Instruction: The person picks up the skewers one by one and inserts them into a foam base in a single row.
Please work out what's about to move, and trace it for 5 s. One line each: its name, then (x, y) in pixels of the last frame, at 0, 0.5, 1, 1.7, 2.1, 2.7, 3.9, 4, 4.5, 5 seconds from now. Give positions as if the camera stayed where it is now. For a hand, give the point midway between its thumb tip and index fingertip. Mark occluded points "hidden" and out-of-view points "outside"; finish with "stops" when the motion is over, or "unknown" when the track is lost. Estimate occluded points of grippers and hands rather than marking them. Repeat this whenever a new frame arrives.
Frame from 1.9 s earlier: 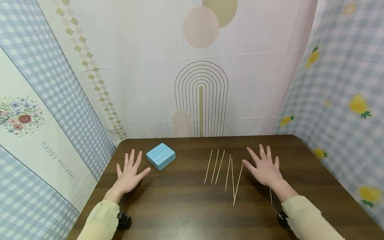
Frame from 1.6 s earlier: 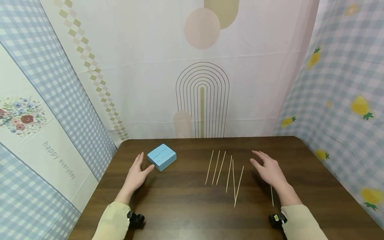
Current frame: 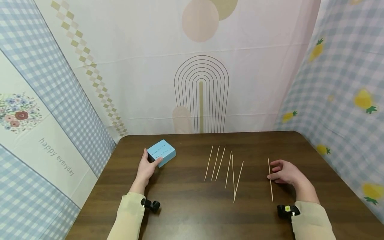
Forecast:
blue foam block: (162, 153) (163, 153) (166, 154) (177, 160) (180, 162) (182, 163) stops
thin wooden skewer: (270, 180) (270, 180) (270, 180) (271, 180) (271, 174) (263, 160) (238, 145) (233, 143) (210, 141) (190, 140)
right hand: (271, 170) (270, 171) (270, 172) (271, 171) (269, 167) (260, 152) (236, 144) (232, 143) (208, 145) (189, 142)

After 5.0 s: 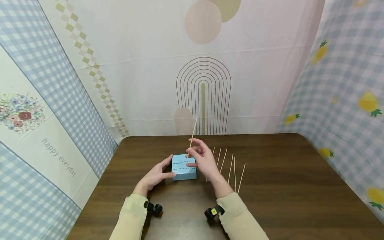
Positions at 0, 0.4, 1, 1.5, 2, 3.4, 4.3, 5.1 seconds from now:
thin wooden skewer: (191, 142) (182, 144) (174, 145) (174, 145) (174, 148) (173, 156) stops
right hand: (190, 144) (180, 149) (174, 155) (174, 156) (174, 160) (174, 165) stops

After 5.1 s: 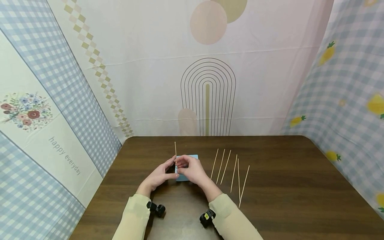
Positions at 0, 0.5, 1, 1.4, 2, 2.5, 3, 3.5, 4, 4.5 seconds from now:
thin wooden skewer: (244, 186) (244, 186) (244, 186) (244, 186) (244, 186) (243, 186) (243, 187) (249, 184) (253, 182) (254, 182)
right hand: (178, 166) (179, 164) (192, 161) (222, 163) (244, 170) (246, 174) (246, 176) (249, 174) (251, 174) (252, 175)

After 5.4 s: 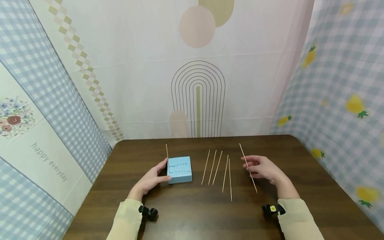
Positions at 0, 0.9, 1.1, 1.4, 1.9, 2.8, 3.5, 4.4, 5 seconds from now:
thin wooden skewer: (248, 168) (247, 152) (241, 151) (225, 146) (201, 142) (177, 148) (176, 151) (174, 153) (173, 156)
right hand: (245, 163) (246, 148) (240, 150) (223, 150) (200, 143) (175, 156) (174, 159) (172, 163) (171, 165)

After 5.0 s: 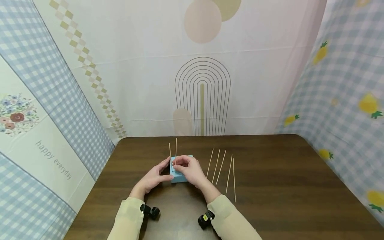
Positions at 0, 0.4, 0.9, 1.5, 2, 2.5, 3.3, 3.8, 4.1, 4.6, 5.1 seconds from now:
right hand: (174, 164) (174, 166) (175, 166) (174, 166) (174, 167) (174, 167) (175, 167) (175, 167) (179, 166) (210, 161) (231, 163)

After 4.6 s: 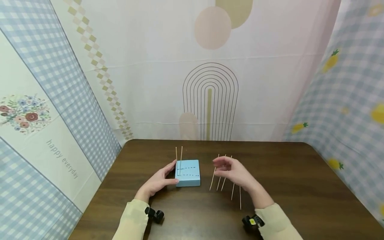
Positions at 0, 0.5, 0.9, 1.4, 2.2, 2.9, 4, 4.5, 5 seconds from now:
thin wooden skewer: (240, 187) (240, 187) (240, 187) (240, 187) (243, 186) (244, 186) (249, 176) (248, 169) (241, 161)
right hand: (215, 167) (236, 170) (241, 176) (240, 178) (242, 178) (244, 177) (247, 171) (245, 162) (240, 152)

